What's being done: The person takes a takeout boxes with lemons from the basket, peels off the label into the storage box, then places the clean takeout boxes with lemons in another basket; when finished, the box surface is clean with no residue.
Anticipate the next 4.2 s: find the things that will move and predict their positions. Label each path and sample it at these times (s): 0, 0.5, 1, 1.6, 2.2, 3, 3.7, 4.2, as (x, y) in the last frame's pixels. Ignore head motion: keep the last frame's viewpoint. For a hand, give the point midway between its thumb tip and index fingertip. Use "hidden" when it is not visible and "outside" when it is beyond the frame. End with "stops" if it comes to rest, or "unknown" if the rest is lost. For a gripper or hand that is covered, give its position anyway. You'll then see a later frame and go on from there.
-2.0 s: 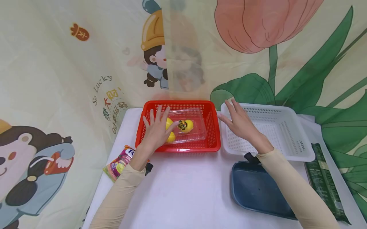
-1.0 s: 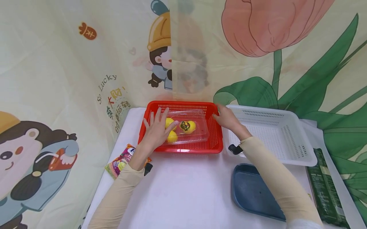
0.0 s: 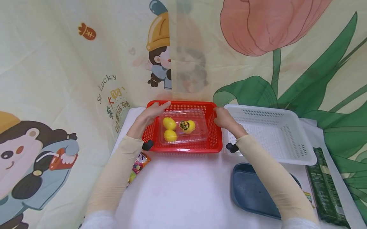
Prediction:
clear plastic takeout box with lemons: (183, 127) (183, 127) (183, 127) (185, 124) (185, 123) (182, 122) (182, 144) (179, 165)
round black and gold label sticker: (184, 125) (184, 125) (184, 125) (186, 123) (186, 121) (183, 120) (181, 144) (177, 166)
left hand: (167, 104) (167, 111) (164, 116) (167, 113) (169, 111) (166, 106) (161, 121) (156, 140)

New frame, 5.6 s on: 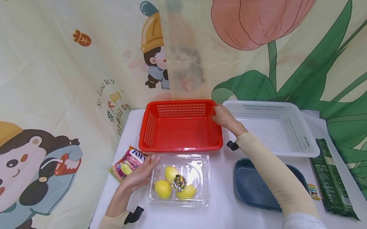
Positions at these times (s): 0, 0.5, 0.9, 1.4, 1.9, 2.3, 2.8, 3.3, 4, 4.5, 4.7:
round black and gold label sticker: (179, 182) (179, 182) (179, 182) (179, 182) (179, 182) (178, 181) (176, 181) (177, 182) (178, 178) (200, 164) (215, 160)
right hand: (212, 112) (212, 112) (211, 111) (203, 109) (166, 152) (168, 182) (173, 184) (174, 184) (175, 181) (197, 166) (213, 161)

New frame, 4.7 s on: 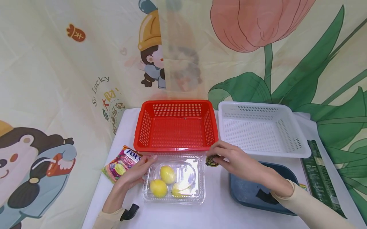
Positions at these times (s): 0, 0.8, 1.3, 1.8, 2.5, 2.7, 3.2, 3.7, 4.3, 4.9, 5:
round black and gold label sticker: (212, 160) (243, 176) (244, 179) stops
right hand: (210, 162) (240, 174) (240, 177) (241, 178) (233, 168) (226, 167) (259, 128) (292, 118) (295, 120) stops

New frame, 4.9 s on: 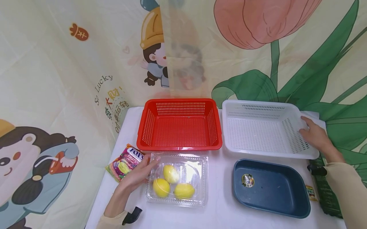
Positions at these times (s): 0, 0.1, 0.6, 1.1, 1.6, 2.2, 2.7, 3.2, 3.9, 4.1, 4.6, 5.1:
clear plastic takeout box with lemons: (178, 179) (178, 179) (178, 182) (182, 178) (196, 149) (227, 127) (248, 119) (264, 120) (270, 121) (269, 123) (266, 126) (268, 127)
left hand: (156, 156) (155, 156) (155, 156) (160, 149) (172, 121) (206, 104) (227, 101) (241, 102) (245, 107) (246, 109) (246, 112) (246, 116)

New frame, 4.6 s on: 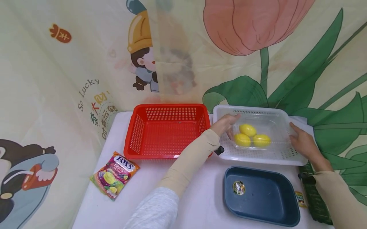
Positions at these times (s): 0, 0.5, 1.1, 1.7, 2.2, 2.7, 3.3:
left hand: (237, 117) (237, 121) (236, 123) (236, 121) (233, 113) (225, 100) (194, 96)

